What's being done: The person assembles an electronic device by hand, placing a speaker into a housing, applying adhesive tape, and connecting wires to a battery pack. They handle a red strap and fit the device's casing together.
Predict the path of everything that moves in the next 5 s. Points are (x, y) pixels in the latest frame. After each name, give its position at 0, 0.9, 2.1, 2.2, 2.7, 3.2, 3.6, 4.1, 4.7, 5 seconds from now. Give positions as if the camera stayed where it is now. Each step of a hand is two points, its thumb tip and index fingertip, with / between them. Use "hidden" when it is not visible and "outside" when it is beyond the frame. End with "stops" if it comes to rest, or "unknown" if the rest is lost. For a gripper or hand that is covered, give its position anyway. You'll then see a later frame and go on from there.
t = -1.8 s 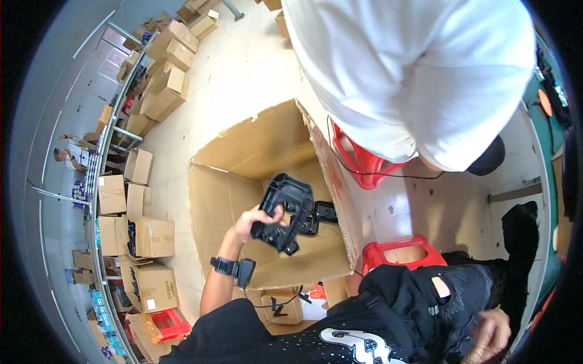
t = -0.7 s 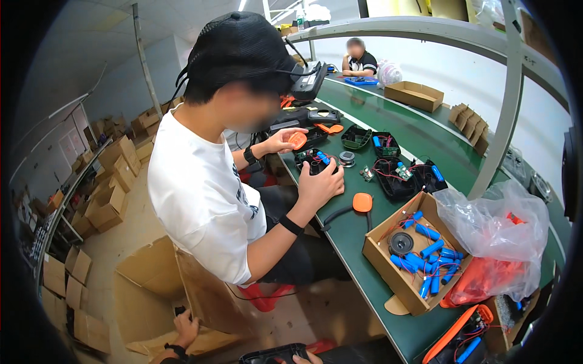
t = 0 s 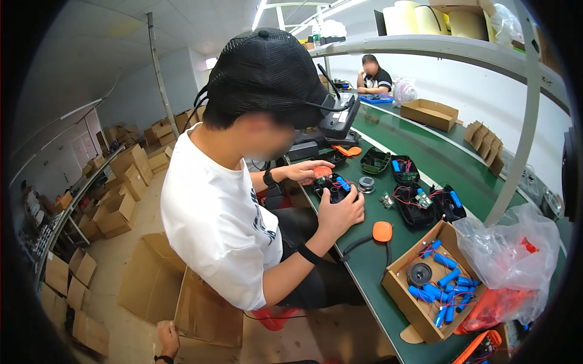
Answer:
large open cardboard box: (180, 296) (168, 252) outside outside hidden hidden hidden hidden hidden hidden
left hand: (177, 327)/(172, 322) (175, 266)/(187, 266) outside (454, 359)/(454, 357) unknown

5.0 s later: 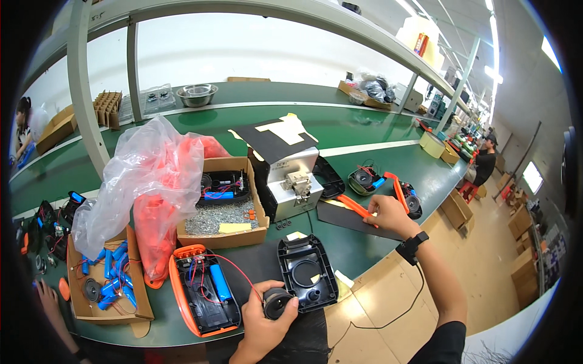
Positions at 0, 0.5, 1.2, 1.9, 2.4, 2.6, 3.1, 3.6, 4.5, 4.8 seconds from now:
round black speaker: (277, 303) (281, 305) (282, 308) (282, 308) (280, 307) (273, 299) (247, 295) stops
black foam tape sheet with yellow backing: (351, 218) (359, 216) (360, 216) (359, 217) (354, 218) (354, 219) (356, 220) (379, 225) (373, 220) (374, 225)
left hand: (293, 300)/(278, 286) (295, 302)/(279, 287) (301, 305)/(283, 289) (301, 305)/(283, 287) (298, 304)/(274, 287) (287, 306)/(248, 276) (330, 336)/(327, 308) (361, 241)/(346, 233) (371, 242)/(367, 224) (372, 238)/(361, 214)
right hand: (366, 222)/(372, 212) (386, 212)/(383, 210) (384, 215)/(382, 213) (374, 204)/(382, 211) (367, 214)/(380, 210) (364, 219)/(379, 206) (366, 208)/(380, 204) (370, 206)/(377, 204) (368, 190)/(379, 182) (370, 200)/(382, 191)

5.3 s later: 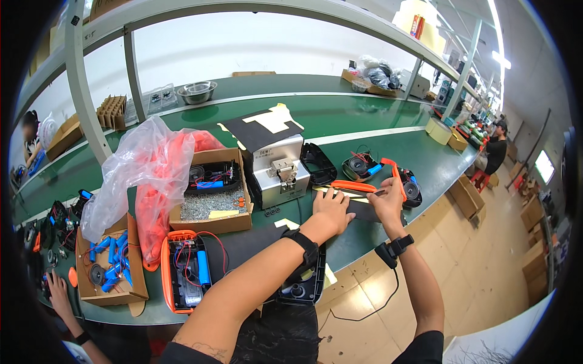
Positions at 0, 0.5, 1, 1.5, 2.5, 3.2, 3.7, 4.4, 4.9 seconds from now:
thin black foam tape strip: (366, 196) (381, 191) (377, 189) (368, 188) (387, 185) (414, 199) (386, 229) (314, 282) (337, 284)
black foam tape sheet with yellow backing: (361, 208) (363, 207) (361, 208) (358, 208) (359, 207) (331, 225) stops
left hand: (354, 215)/(346, 197) (351, 214)/(344, 197) (353, 214)/(346, 197) (353, 215)/(347, 197) (353, 215)/(345, 196) (370, 206)/(362, 197) (364, 255)/(358, 258) (270, 293)/(268, 293) (304, 319)/(300, 267)
right hand: (369, 193)/(383, 184) (377, 193)/(392, 182) (365, 194)/(383, 179) (359, 192)/(370, 170) (377, 188)/(393, 169) (411, 207)/(427, 179) (388, 231)/(408, 187) (328, 280)/(365, 248) (315, 299)/(353, 247)

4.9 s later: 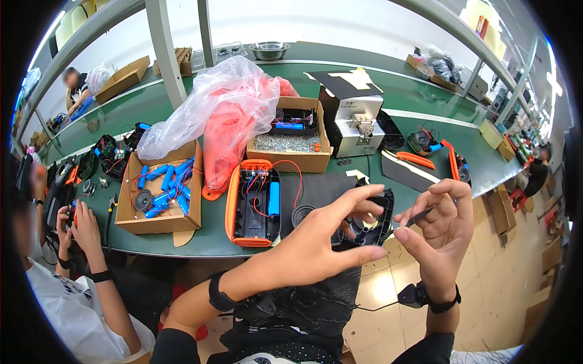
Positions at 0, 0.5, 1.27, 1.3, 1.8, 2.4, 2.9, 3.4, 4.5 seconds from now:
thin black foam tape strip: (417, 217) (400, 223) (439, 212) (439, 215) (405, 229) (340, 246) (343, 250) (389, 238) (360, 274)
left hand: (380, 252)/(384, 201) (362, 235)/(378, 220) (328, 268)/(323, 263) (326, 271)/(321, 266) (328, 268)/(326, 261) (326, 282)/(327, 270) (320, 280)/(321, 271) (325, 277)/(329, 260) (224, 261)/(219, 258)
right hand: (395, 232)/(434, 184) (382, 249)/(409, 191) (428, 215)/(463, 182) (433, 214)/(467, 181) (388, 239)/(419, 201) (333, 272)/(356, 227) (335, 270)/(360, 227) (372, 259)/(405, 224) (370, 278)/(383, 254)

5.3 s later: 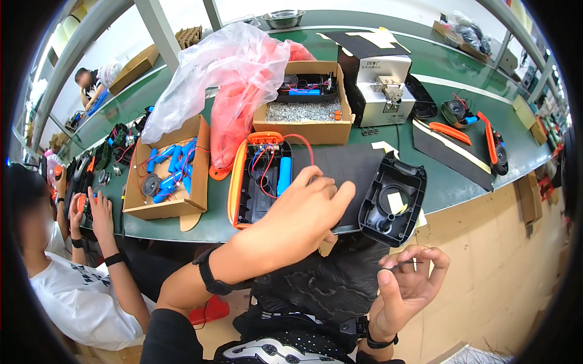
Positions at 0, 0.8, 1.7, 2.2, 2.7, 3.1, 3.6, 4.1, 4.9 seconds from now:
thin black foam tape strip: (397, 265) (350, 217) (344, 227) (343, 229) (344, 236) (334, 243) (336, 242) (345, 237) (357, 230)
left hand: (331, 230)/(341, 199) (306, 231)/(309, 202) (309, 235)/(321, 217) (309, 234)/(321, 218) (303, 238)/(318, 226) (303, 241)/(318, 234) (304, 243)/(317, 234) (301, 239)/(313, 229) (312, 239)/(318, 222)
right hand: (378, 271)/(426, 249) (327, 229)/(375, 196) (323, 240)/(376, 204) (324, 240)/(375, 204) (325, 242)/(382, 212) (343, 238)/(388, 221) (348, 238)/(381, 219) (336, 246)/(389, 215) (342, 235)/(397, 209)

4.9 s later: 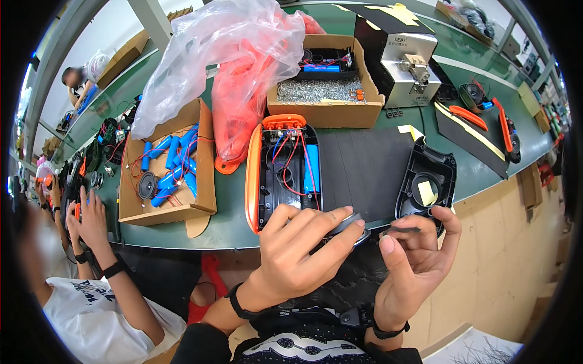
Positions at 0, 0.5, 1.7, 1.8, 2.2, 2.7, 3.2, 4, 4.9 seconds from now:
round black speaker: (347, 230) (359, 240) (330, 265) (330, 264) (327, 265) (323, 268) (322, 264) (336, 240) (311, 247)
thin black foam tape strip: (397, 229) (406, 222) (372, 239) (370, 238) (365, 242) (358, 249) (362, 239) (360, 245) (347, 259)
left hand: (345, 240)/(355, 223) (363, 257)/(367, 235) (359, 281)/(346, 247) (356, 283)/(345, 247) (356, 281)/(345, 238) (352, 280)/(338, 239) (351, 270)/(340, 236) (340, 255)/(335, 239) (335, 276)/(330, 261)
right hand: (384, 237)/(436, 205) (388, 240)/(442, 201) (357, 253)/(424, 199) (344, 254)/(419, 192) (354, 257)/(424, 191) (343, 266)/(407, 194) (357, 261)/(423, 207) (387, 234)/(421, 212) (368, 247)/(380, 228)

